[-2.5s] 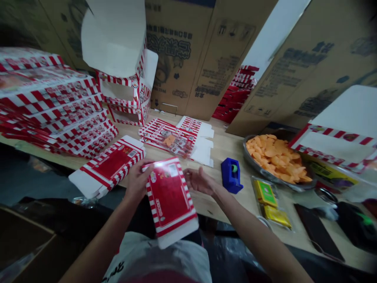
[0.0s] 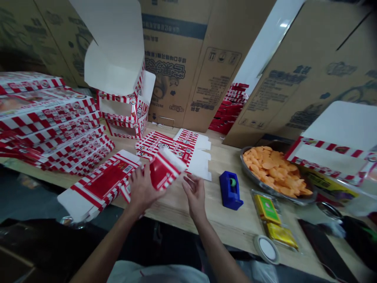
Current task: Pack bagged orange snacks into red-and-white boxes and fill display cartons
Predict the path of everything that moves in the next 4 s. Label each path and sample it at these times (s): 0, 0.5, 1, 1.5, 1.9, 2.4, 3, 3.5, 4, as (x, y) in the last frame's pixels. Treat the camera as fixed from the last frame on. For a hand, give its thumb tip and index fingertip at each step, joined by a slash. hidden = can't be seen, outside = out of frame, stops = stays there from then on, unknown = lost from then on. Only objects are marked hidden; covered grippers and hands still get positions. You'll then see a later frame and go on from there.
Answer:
red-and-white snack box: (154, 176) (159, 224) (161, 247) (159, 255) (155, 256) (156, 252) (155, 256) (156, 256) (158, 256)
left hand: (165, 185)/(147, 160) (156, 209)/(147, 183) (154, 229)/(143, 200) (149, 219)/(151, 217) (146, 216)/(146, 203) (150, 213)/(151, 213) (148, 212)/(147, 215) (151, 214)/(155, 208) (153, 213)/(155, 209)
right hand: (181, 181)/(188, 178) (181, 202)/(183, 185) (180, 209)/(180, 197) (175, 214)/(171, 218) (167, 215)/(167, 213) (167, 210)/(171, 212) stops

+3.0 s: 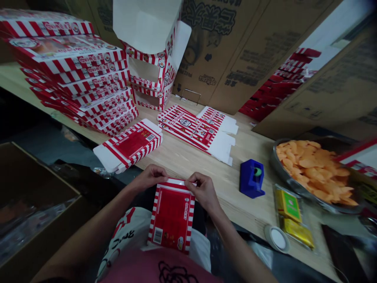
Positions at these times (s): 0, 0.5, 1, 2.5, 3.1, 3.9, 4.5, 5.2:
red-and-white snack box: (173, 215) (174, 215) (176, 216) (182, 218) (182, 220) (188, 216) (185, 213) (190, 223)
left hand: (170, 180)/(168, 182) (172, 182)/(175, 178) (175, 181)/(176, 178) (184, 186)/(183, 184) (186, 188)/(185, 190) (190, 190)/(185, 187) (188, 188)/(183, 185) (198, 193)/(193, 190)
right hand: (187, 181)/(190, 185) (183, 180)/(191, 186) (186, 180)/(191, 186) (200, 187)/(206, 187) (201, 194)/(202, 194) (232, 193)/(229, 191) (264, 183)/(263, 188) (219, 193)/(221, 196)

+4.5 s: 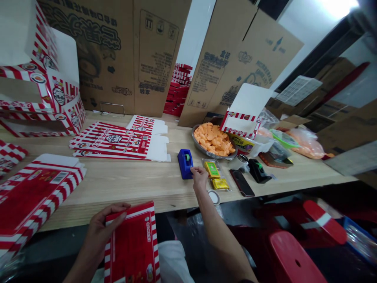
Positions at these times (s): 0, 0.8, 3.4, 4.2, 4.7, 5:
red-and-white snack box: (132, 244) (140, 250) hidden hidden hidden hidden
left hand: (128, 213)/(124, 212) (140, 210)/(136, 210) (109, 210)/(109, 195) (107, 212)/(109, 198) (107, 214)/(109, 199) (103, 214)/(106, 199)
right hand: (192, 166)/(193, 169) (158, 197)/(162, 198) (127, 198)/(128, 200) (126, 202)/(126, 204) (126, 205)/(125, 207) (125, 204)/(123, 209)

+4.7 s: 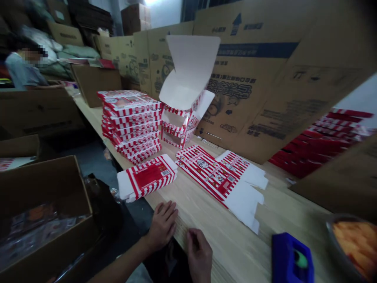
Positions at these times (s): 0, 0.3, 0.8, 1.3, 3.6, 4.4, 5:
striped display carton with white lid: (177, 117) (177, 117) (177, 117) hidden (204, 187) stops
bunch of red-and-white snack boxes: (137, 107) (137, 107) (137, 107) (137, 107) (137, 107) (130, 114) (180, 231)
left hand: (172, 223)/(179, 212) (170, 219)/(177, 210) (172, 218)/(177, 208) (211, 213)/(212, 197) (91, 113)/(97, 117) (111, 106)/(120, 119) (148, 235)/(164, 196)
right hand: (188, 233)/(186, 234) (188, 231)/(184, 234) (217, 210)/(216, 207) (241, 248)/(235, 248) (202, 147)/(207, 149) unknown

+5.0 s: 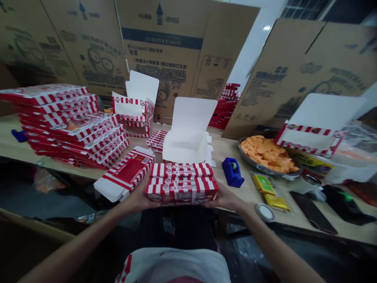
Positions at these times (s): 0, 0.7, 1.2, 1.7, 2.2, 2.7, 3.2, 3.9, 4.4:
striped display carton with white lid: (184, 151) (184, 151) (184, 151) (184, 151) (189, 160) (190, 164) (188, 169) (187, 163) (187, 163)
bunch of red-and-white snack boxes: (181, 184) (191, 183) (189, 185) (187, 152) (188, 145) (187, 156) (187, 162) stops
left hand: (161, 202)/(159, 172) (176, 192)/(171, 167) (177, 199)/(172, 172) (147, 165)/(143, 153) (165, 164)/(189, 167) (167, 164)/(186, 167) (168, 165)/(191, 168) (61, 124)/(78, 134) (76, 142)/(77, 141)

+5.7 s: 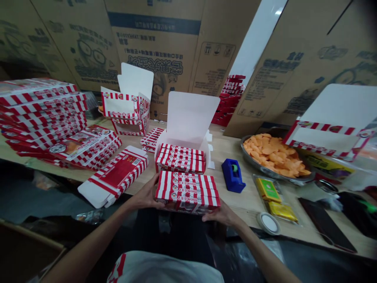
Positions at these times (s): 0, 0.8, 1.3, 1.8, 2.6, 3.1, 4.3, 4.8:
striped display carton with white lid: (181, 160) (181, 160) (181, 160) (181, 160) (181, 160) (181, 160) (185, 165) (186, 166)
bunch of red-and-white snack boxes: (187, 191) (191, 128) (185, 136) (186, 136) (189, 139) (188, 141) (186, 147) hidden
left hand: (164, 207)/(165, 172) (162, 148)/(163, 108) (168, 146)/(170, 125) (169, 147)/(172, 124) (168, 150)/(172, 128) (186, 145)/(187, 136) (171, 146)/(172, 136) (174, 155)/(171, 146)
right hand: (207, 220)/(201, 185) (213, 152)/(226, 115) (200, 151)/(206, 127) (201, 152)/(205, 128) (203, 153)/(203, 130) (187, 147)/(191, 135) (202, 150)/(203, 138) (202, 156)/(199, 148)

